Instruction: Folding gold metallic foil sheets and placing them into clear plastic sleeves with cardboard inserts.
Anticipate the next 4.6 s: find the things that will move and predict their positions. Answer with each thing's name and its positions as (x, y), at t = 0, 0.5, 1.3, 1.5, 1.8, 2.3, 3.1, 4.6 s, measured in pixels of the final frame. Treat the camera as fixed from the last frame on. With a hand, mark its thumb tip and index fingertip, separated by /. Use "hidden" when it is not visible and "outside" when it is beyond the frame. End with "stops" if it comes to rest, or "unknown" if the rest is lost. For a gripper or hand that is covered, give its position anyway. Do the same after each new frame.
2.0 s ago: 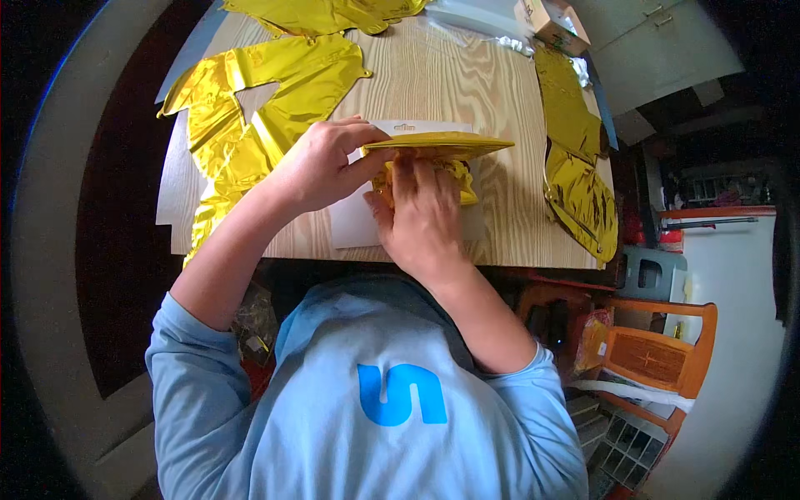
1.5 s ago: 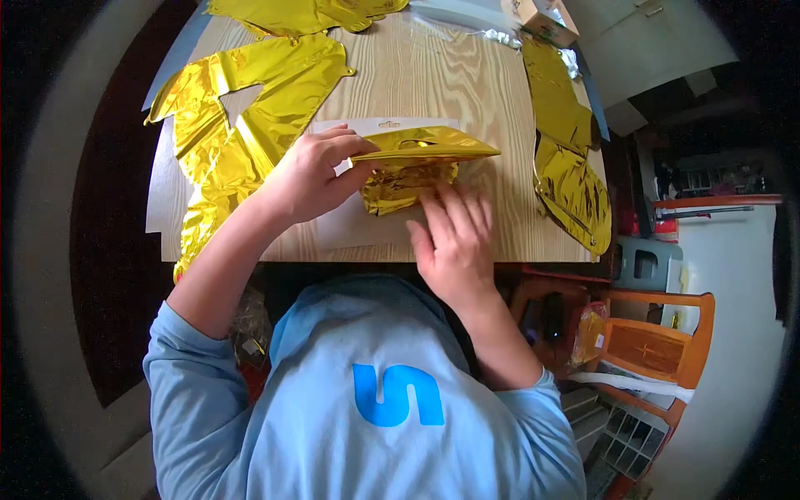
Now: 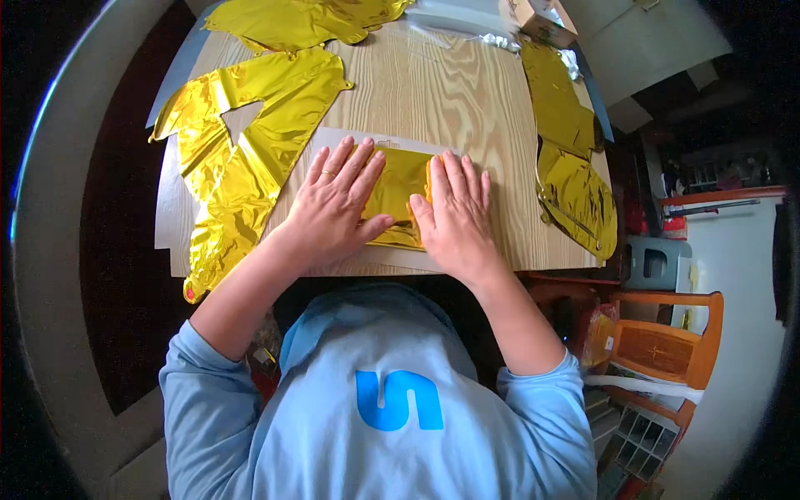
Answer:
folded gold foil sheet: (390, 196) (397, 204) (408, 195) (407, 196) (409, 195) (406, 196) (405, 195) (401, 191)
right hand: (413, 198)/(441, 157) (430, 168)/(445, 135) (467, 232)/(457, 246) (460, 219)/(449, 234) (450, 217)/(445, 226) (453, 208)/(458, 211) (449, 230)/(460, 230) (453, 233)/(453, 223)

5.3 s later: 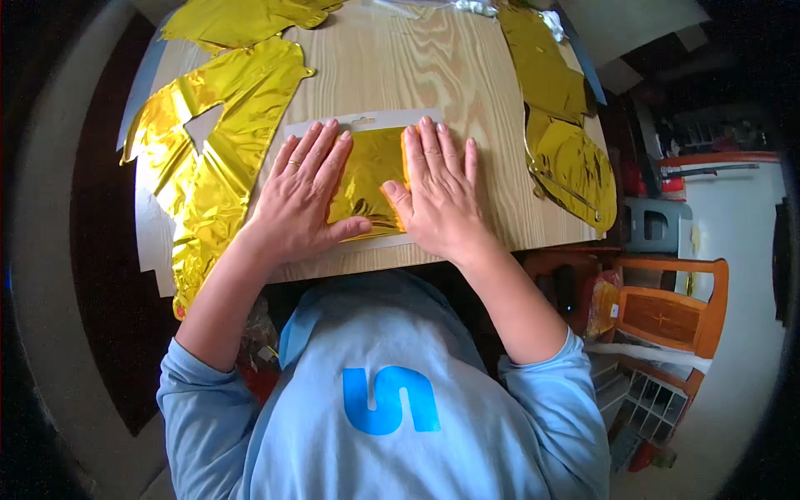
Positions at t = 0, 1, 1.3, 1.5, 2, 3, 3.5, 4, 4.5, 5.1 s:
folded gold foil sheet: (362, 182) (372, 180) (383, 179) (380, 179) (370, 180) (402, 190) (406, 188) (401, 189) (395, 234) (408, 254)
cardboard insert: (368, 181) (368, 181) (368, 181) (368, 181) (368, 181) (368, 181) (368, 181) (368, 181) (392, 233) (402, 254)
clear plastic sleeve: hidden hidden hidden hidden hidden hidden outside (382, 112) (354, 107) (380, 142)
left hand: (366, 221)/(345, 134) (405, 209)/(355, 140) (402, 205)/(356, 137) (399, 204)/(356, 135) (390, 207)/(356, 141) (413, 240)/(370, 172) (407, 238)/(374, 172) (326, 83)/(356, 39) (306, 86)/(326, 57) (336, 147)/(348, 126)
right hand: (388, 183)/(416, 127) (393, 184)/(415, 129) (472, 150)/(469, 111) (466, 153)/(465, 120) (394, 175)/(409, 127) outside outside (364, 56)/(379, 59) (405, 198)/(403, 162) (435, 275)/(422, 259)

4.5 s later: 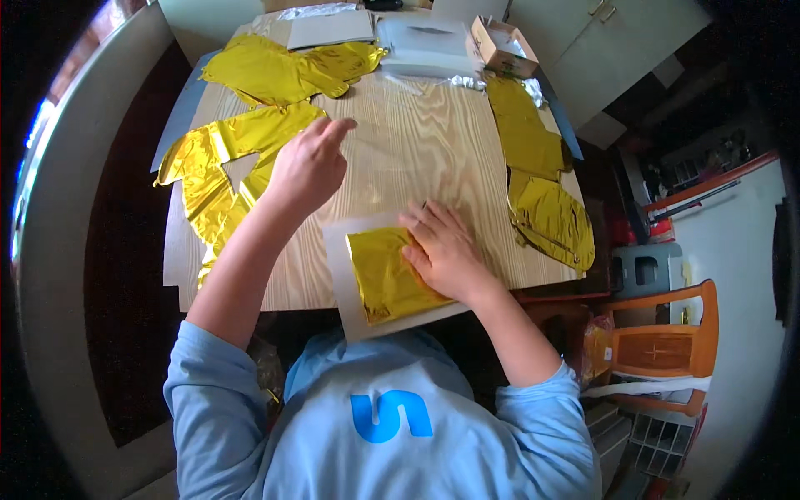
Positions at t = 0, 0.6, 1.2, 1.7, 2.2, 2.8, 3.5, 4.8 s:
folded gold foil sheet: (400, 272) (410, 293) (423, 329) (439, 296) (435, 301) (433, 299) (435, 297) (425, 291)
cardboard insert: (398, 271) (404, 293) (414, 334) (434, 294) (432, 300) (431, 296) (432, 295) (422, 291)
clear plastic sleeve: (369, 169) (388, 200) (417, 214) (415, 208) (414, 208) (416, 204) (422, 206) (404, 218)
left hand: (332, 148)/(349, 125) (352, 202)/(362, 185) (383, 221)/(376, 215) (377, 223)/(381, 216) (384, 230)/(377, 222) (374, 226)/(382, 213) (381, 216)/(384, 208) (377, 232)/(375, 227)
right hand: (407, 248)/(406, 217) (432, 315)/(421, 303) (451, 330)/(440, 310) (457, 307)/(458, 295) (451, 316)/(450, 305) (446, 314)/(443, 307) (447, 313)/(443, 304) (434, 303)/(435, 288)

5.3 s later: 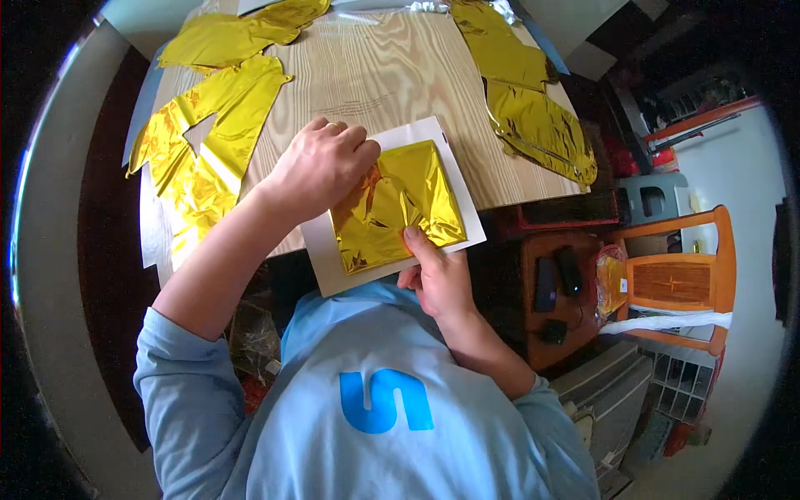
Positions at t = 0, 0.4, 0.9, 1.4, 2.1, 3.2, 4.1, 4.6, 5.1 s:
folded gold foil sheet: (398, 207) (403, 203) (389, 212) (388, 208) (381, 211) (379, 206) (367, 296) (368, 265) (369, 249)
cardboard insert: (392, 205) (398, 201) (384, 208) (383, 205) (379, 209) (377, 203) (363, 283) (364, 254) (370, 248)
clear plastic sleeve: (365, 137) (370, 124) (354, 138) (353, 146) (352, 166) (374, 186) (362, 276) (363, 252) (370, 247)
left hand: (360, 166)/(360, 154) (372, 183)/(383, 158) (350, 190)/(359, 168) (332, 214)/(349, 183) (372, 214)/(377, 188) (344, 236)/(348, 214) (319, 249)/(321, 216) (314, 280)/(325, 270) (333, 293)/(318, 256)
right hand: (410, 227)/(412, 212) (414, 225)/(414, 210) (405, 231)/(402, 215) (400, 233)/(395, 219) (391, 242)/(388, 231) (389, 239)/(386, 225) (445, 225)/(426, 224) (432, 247)/(424, 236) (423, 277)/(448, 213)

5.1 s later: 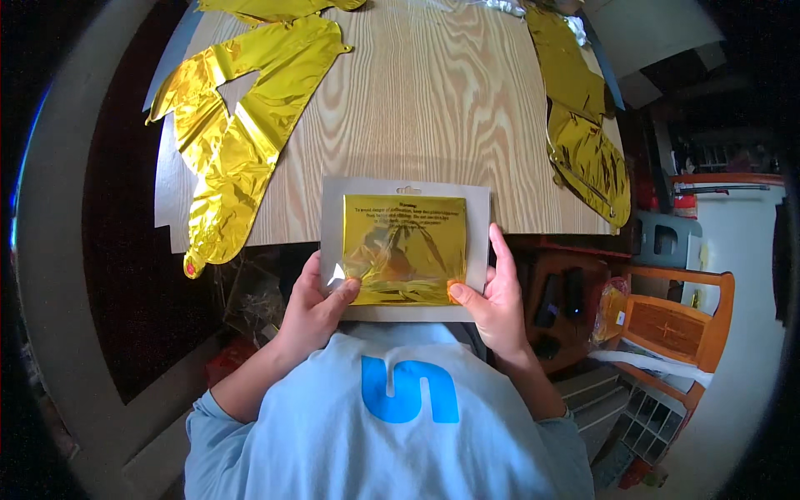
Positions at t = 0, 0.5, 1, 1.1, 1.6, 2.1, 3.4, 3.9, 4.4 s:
folded gold foil sheet: (404, 250) (404, 283) (418, 262) (410, 262) (402, 274) (409, 230) (419, 215) stops
cardboard insert: (405, 249) (402, 279) (416, 265) (409, 263) (399, 262) (406, 224) (414, 206) stops
clear plastic sleeve: (405, 247) (401, 279) (415, 264) (408, 263) (398, 262) (406, 226) (412, 210) stops
left hand: (360, 288)/(348, 245) (352, 347)/(342, 269) (344, 269)/(361, 262) (343, 266)/(359, 252) (346, 321)/(327, 249) (363, 297)/(323, 224) (403, 274)/(398, 193) (393, 277)/(398, 214) (382, 282)/(392, 227)
right hand: (452, 289)/(487, 228) (454, 346)/(484, 265) (487, 246)/(470, 247) (477, 254)/(457, 254) (463, 305)/(476, 260) (450, 298)/(487, 238) (436, 269)/(425, 263) (427, 260)/(415, 244) (424, 272)/(414, 255)

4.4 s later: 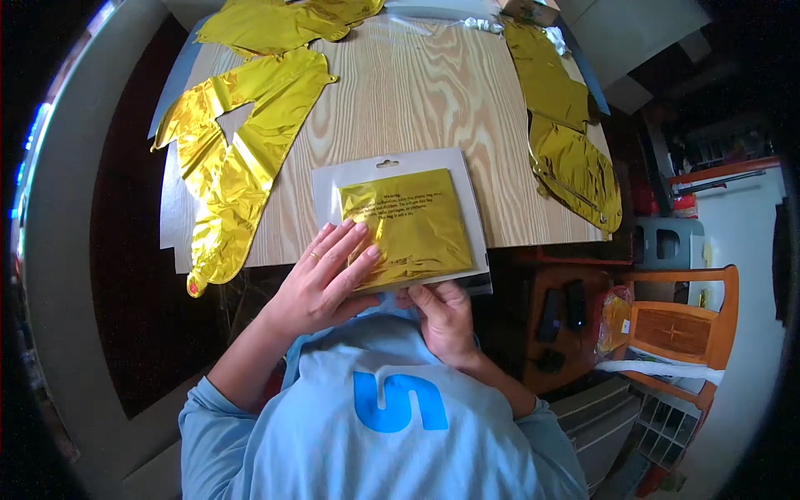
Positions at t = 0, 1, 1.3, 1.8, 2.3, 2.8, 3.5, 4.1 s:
folded gold foil sheet: (405, 229) (402, 201) (394, 197) (394, 196) (400, 185) (406, 191) (398, 179) (396, 178)
cardboard insert: (400, 222) (397, 197) (389, 192) (390, 191) (397, 181) (401, 187) (394, 175) (393, 174)
clear plastic sleeve: (400, 226) (397, 202) (390, 199) (391, 199) (396, 188) (400, 194) (394, 182) (394, 183)
thin translucent straw: hidden hidden hidden hidden (429, 265) (471, 219) (464, 195) (463, 197)
left hand: (373, 300)/(377, 246) (393, 269)/(401, 203) (387, 264)/(397, 200) (381, 264)/(390, 228) (381, 237)/(384, 226) (388, 246)/(391, 232) (396, 250)/(412, 231) (401, 256)/(419, 237)
right hand: (412, 289)/(403, 274) (420, 280)/(414, 293) (468, 136)/(472, 144) (431, 96)/(436, 96) (458, 274)/(468, 279) (470, 260)/(480, 221) (473, 251)/(478, 236) (482, 252)/(492, 247)

